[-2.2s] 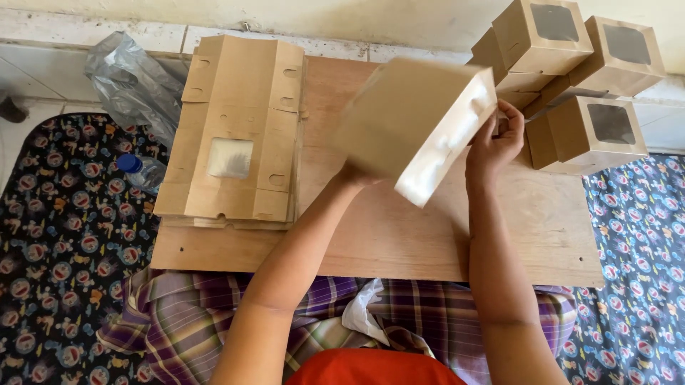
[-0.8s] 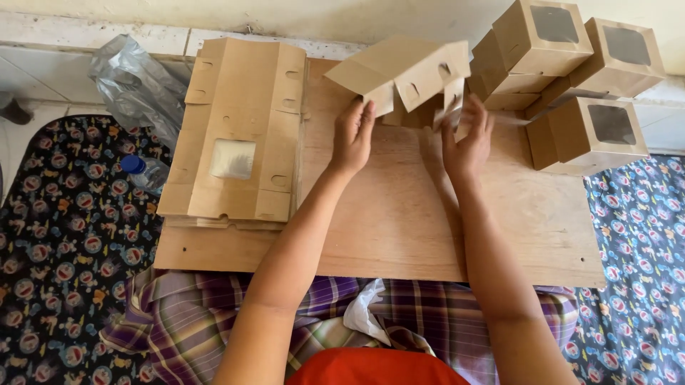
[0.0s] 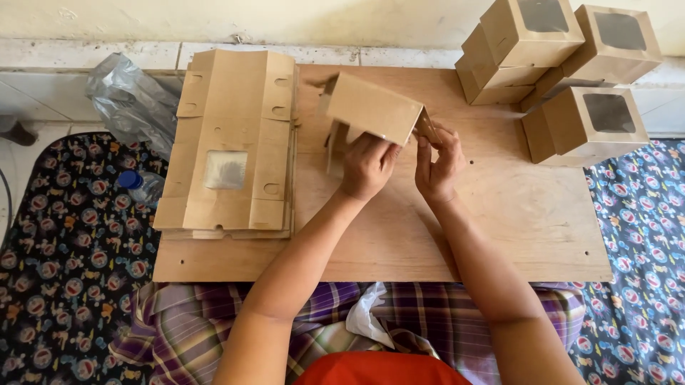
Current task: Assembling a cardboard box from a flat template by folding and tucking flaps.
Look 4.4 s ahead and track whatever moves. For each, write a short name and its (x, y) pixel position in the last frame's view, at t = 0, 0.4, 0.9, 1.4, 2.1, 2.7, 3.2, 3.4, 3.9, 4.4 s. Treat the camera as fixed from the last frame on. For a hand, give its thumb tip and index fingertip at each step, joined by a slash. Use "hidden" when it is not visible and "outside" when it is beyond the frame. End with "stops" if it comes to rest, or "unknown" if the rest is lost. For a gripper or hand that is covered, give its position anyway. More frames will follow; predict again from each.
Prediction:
brown cardboard window box: (369, 120) (361, 124) (355, 125) (355, 110) (354, 118) (357, 114) (352, 113) (352, 113) (348, 113) (349, 117)
left hand: (404, 138)/(401, 140) (386, 122)/(385, 122) (385, 126)/(383, 125) (386, 106)/(384, 104) (388, 114)/(387, 111) (392, 117)/(388, 117) (388, 110)/(384, 110) (388, 109)/(386, 107) (382, 109)/(375, 94) (376, 106)/(380, 100)
right hand: (424, 137)/(430, 134) (417, 131)/(420, 125) (403, 128)/(423, 118) (394, 110)/(406, 97) (401, 111)/(400, 107) (399, 115)/(403, 117) (397, 115)/(401, 114) (395, 119)/(399, 108) (376, 136)/(388, 97) (378, 132)/(397, 103)

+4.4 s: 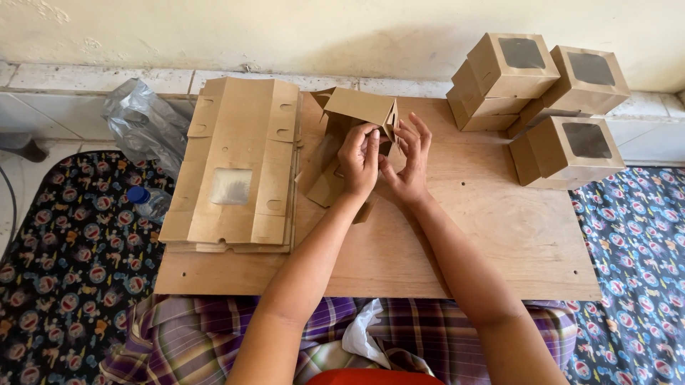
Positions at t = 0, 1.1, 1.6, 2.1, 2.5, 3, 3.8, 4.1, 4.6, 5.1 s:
brown cardboard window box: (349, 141) (345, 142) (346, 142) (348, 139) (354, 140) (371, 148) (367, 131) (355, 141) (362, 140) (363, 138)
left hand: (374, 132)/(378, 126) (374, 131)/(377, 124) (376, 133)/(383, 124) (385, 137)/(384, 127) (386, 140)/(394, 120) (419, 164)/(405, 117) (393, 144)/(389, 139) (368, 141)/(367, 130) (397, 142)/(393, 138) (383, 134)/(380, 137)
right hand: (377, 155)/(394, 130) (380, 156)/(385, 130) (382, 156)/(385, 129) (382, 153)/(384, 128) (385, 149)/(395, 122) (428, 129)/(422, 134) (418, 131)/(414, 128) (403, 138)/(398, 130) stops

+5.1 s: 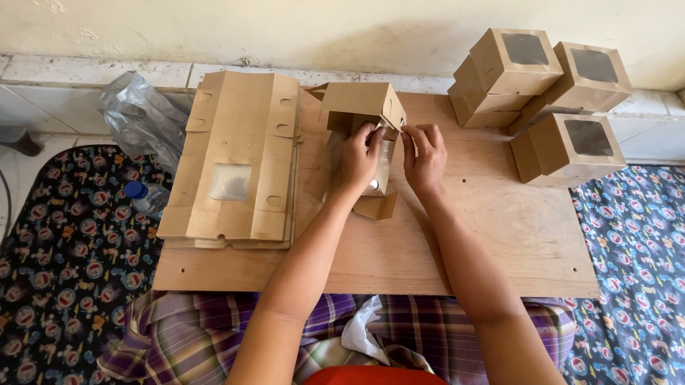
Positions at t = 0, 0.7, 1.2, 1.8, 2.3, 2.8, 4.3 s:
brown cardboard window box: (364, 134) (363, 132) (363, 132) (363, 132) (358, 135) (359, 140) (335, 120)
left hand: (385, 129)/(382, 133) (386, 133)/(383, 133) (388, 134)/(382, 135) (388, 137)/(386, 141) (385, 132)/(382, 129) (392, 134)/(389, 127) (339, 114)/(341, 118)
right hand: (405, 132)/(403, 129) (404, 132)/(406, 131) (405, 131)/(407, 131) (395, 136)/(399, 137) (398, 135)/(398, 130) (403, 133)/(398, 131) (358, 179)/(377, 125)

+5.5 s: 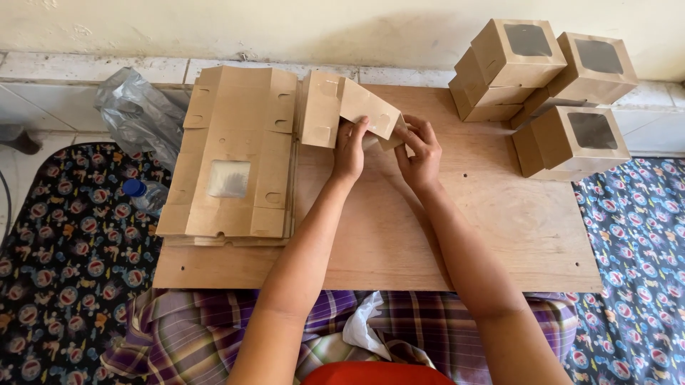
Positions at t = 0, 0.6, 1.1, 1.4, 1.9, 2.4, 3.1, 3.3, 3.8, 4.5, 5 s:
brown cardboard window box: (349, 111) (349, 115) (349, 120) (349, 121) (346, 121) (344, 107) (348, 104) (349, 103) (349, 100) (352, 99) (356, 98)
left hand: (371, 111)/(371, 134) (381, 120)/(378, 149) (395, 121)/(401, 145) (396, 134)/(402, 148) (372, 131)/(373, 131) (384, 130)/(383, 125) (381, 127)/(383, 123) (382, 127)/(384, 124) (382, 126)/(385, 124) (382, 131)/(381, 123) (389, 137)/(384, 119)

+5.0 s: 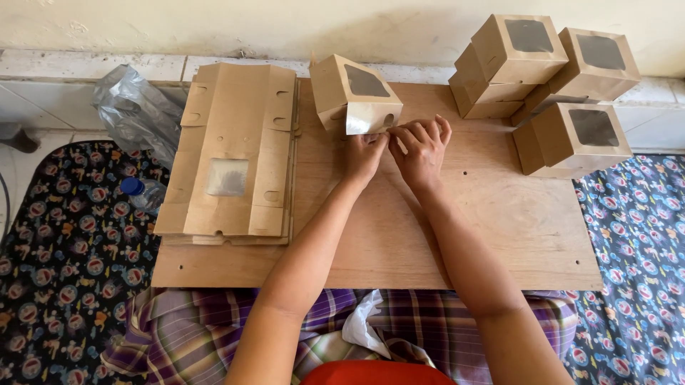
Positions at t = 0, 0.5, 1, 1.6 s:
brown cardboard window box: (355, 96) (355, 96) (362, 96) (398, 111)
left hand: (389, 135)/(384, 117) (384, 124)/(383, 119) (391, 122)/(396, 121) (359, 126)/(362, 119)
right hand: (393, 131)/(392, 133) (393, 131)/(390, 133) (404, 136)/(431, 101) (408, 120)/(449, 89)

